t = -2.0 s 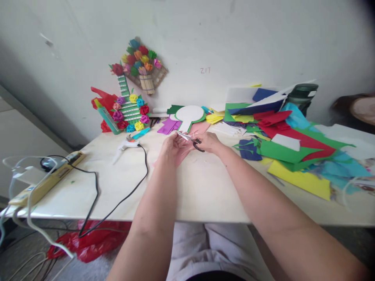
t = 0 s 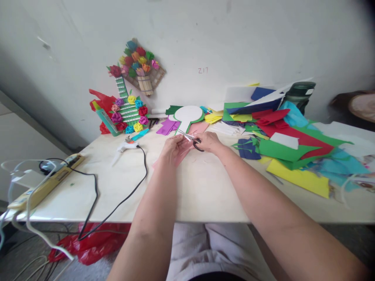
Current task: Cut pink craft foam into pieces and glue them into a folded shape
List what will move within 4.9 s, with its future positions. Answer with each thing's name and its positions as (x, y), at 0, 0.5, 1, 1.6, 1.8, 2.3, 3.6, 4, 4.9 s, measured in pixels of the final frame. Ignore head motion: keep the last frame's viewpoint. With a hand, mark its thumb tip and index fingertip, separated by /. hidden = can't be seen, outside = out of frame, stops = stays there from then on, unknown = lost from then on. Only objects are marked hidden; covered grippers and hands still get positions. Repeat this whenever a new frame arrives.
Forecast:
black-handled scissors: (192, 139) (192, 139) (198, 136) (196, 131) (196, 130) (198, 130) (198, 127) (208, 129) (205, 128)
small white foam strip: (185, 136) (185, 136) (187, 136) (187, 133) (187, 134) (188, 137) (186, 133) (199, 136) (195, 135)
left hand: (183, 137)/(184, 135) (183, 137)/(184, 136) (184, 135)/(185, 133) (187, 135)/(187, 133) (186, 133)/(186, 130) (184, 132)/(182, 136) (182, 128)/(181, 131) (196, 130)/(193, 136) (194, 133)/(194, 136)
right hand: (194, 144)/(195, 141) (193, 145)/(194, 141) (193, 137)/(195, 139) (188, 138)/(192, 134) (189, 138)/(192, 133) (191, 135)/(194, 133) (192, 133)/(194, 128) (205, 134)/(204, 130) (200, 134)/(200, 130)

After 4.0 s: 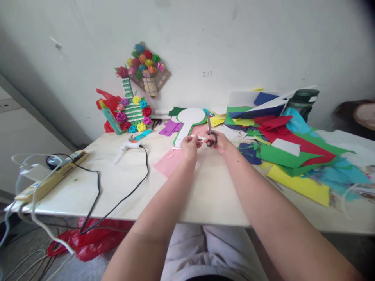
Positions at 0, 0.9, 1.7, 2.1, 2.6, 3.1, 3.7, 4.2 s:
black-handled scissors: (210, 132) (207, 131) (201, 138) (205, 139) (203, 144) stops
small white foam strip: (201, 138) (197, 137) (190, 141) (191, 142) (190, 141) stops
left hand: (198, 132)/(195, 138) (196, 136)/(195, 138) (186, 135)/(185, 139) (188, 136)/(187, 138) (186, 136)/(185, 138) stops
right hand: (207, 137)/(206, 133) (202, 136)/(202, 132) (197, 142)/(199, 144) (200, 144)/(203, 144) (202, 152)/(204, 147) stops

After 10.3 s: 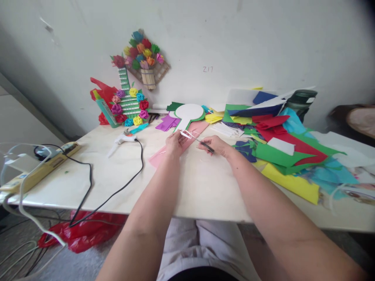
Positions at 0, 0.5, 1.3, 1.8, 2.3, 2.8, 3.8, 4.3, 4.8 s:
black-handled scissors: (200, 141) (198, 142) (198, 138) (200, 135) (201, 136) (201, 134) (218, 126) (205, 130) (216, 127)
right hand: (197, 148)/(200, 149) (198, 150)/(201, 146) (200, 148)/(202, 141) (202, 146)/(203, 132) (203, 146)/(202, 131) (201, 145)/(204, 132) (213, 129)/(218, 127) (197, 134)/(201, 131) (209, 129)/(213, 128)

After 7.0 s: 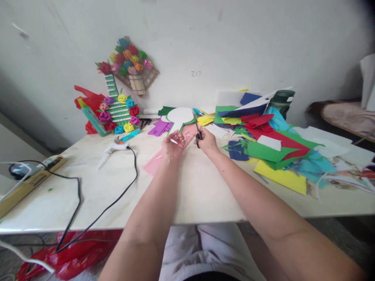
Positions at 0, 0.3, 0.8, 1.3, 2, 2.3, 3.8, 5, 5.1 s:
black-handled scissors: (197, 130) (200, 131) (195, 134) (196, 133) (195, 140) (194, 144) stops
small white foam strip: (174, 141) (179, 140) (186, 136) (185, 137) (182, 136) (181, 136) (178, 135) stops
left hand: (174, 134)/(177, 132) (178, 133)/(183, 132) (186, 130)/(191, 129) (178, 131)/(180, 136) (178, 133)/(177, 135) (178, 132)/(176, 134) (174, 132)/(174, 133) stops
right hand: (194, 139)/(195, 132) (197, 137)/(198, 132) (188, 141)/(190, 134) (190, 139)/(193, 134) (190, 145)/(192, 144) (192, 151)/(192, 147) stops

